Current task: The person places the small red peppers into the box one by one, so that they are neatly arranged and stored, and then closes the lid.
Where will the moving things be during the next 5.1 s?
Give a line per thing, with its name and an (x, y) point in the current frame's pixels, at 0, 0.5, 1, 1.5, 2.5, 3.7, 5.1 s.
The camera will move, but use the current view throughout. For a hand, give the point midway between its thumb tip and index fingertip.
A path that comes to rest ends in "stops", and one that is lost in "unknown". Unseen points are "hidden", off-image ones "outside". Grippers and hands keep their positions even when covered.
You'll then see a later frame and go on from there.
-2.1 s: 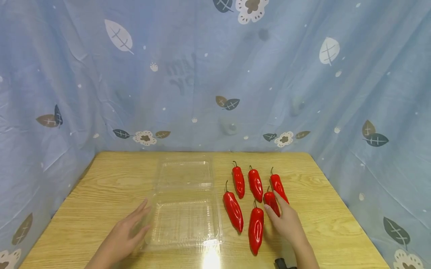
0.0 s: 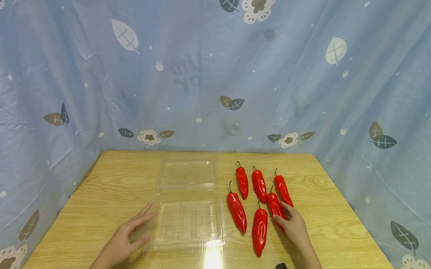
red pepper: (276, 210) (277, 210) (277, 209) (278, 209) (279, 204) (251, 198) (199, 211)
right hand: (279, 210) (280, 209) (281, 209) (283, 209) (283, 203) (253, 197) (200, 211)

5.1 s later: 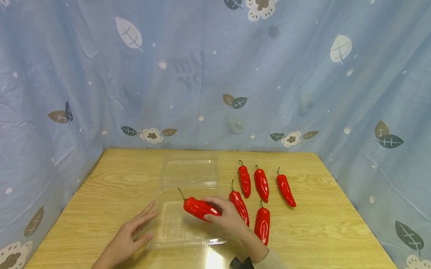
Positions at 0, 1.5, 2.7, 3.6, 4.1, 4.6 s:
red pepper: (201, 209) (190, 228) stops
right hand: (202, 209) (189, 229) (189, 232) (186, 219) (189, 211) (206, 199)

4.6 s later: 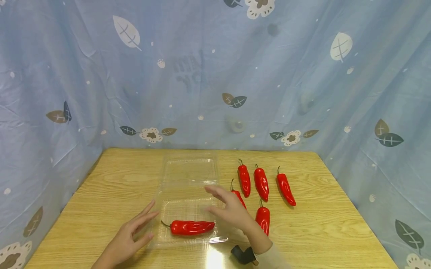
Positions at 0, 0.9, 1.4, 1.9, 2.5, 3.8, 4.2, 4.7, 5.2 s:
red pepper: (286, 189) (286, 189) (286, 189) (286, 189) (286, 189) (287, 186) (287, 186) (285, 183) (280, 180)
right hand: (205, 199) (259, 178) (282, 176) (289, 180) (287, 184) (290, 187) (291, 186) (288, 183) (284, 180)

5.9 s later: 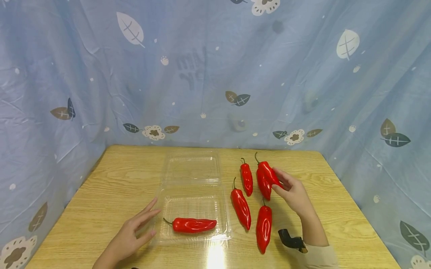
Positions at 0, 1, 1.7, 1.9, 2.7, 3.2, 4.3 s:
red pepper: (270, 175) (239, 182) (211, 191) (206, 196) (196, 206) (195, 212) (193, 215)
right hand: (274, 177) (241, 183) (213, 192) (207, 197) (196, 207) (195, 213) (193, 217)

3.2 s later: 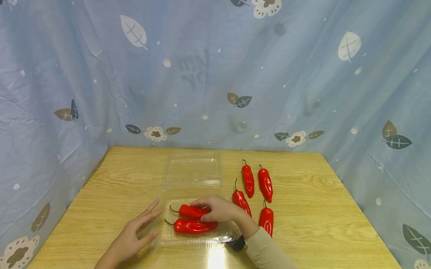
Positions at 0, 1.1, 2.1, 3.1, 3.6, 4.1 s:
right hand: (196, 214) (195, 218) (193, 214) (208, 194) (235, 196) (257, 203)

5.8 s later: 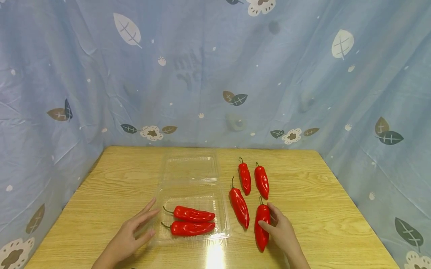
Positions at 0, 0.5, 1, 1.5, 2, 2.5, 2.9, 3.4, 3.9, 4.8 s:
red pepper: (262, 227) (261, 227) (263, 227) (263, 226) (262, 223) (260, 217) (255, 206) (237, 197) (225, 192) (202, 193)
right hand: (265, 214) (264, 214) (265, 213) (264, 212) (265, 210) (262, 204) (255, 195) (238, 187) (222, 181) (196, 187)

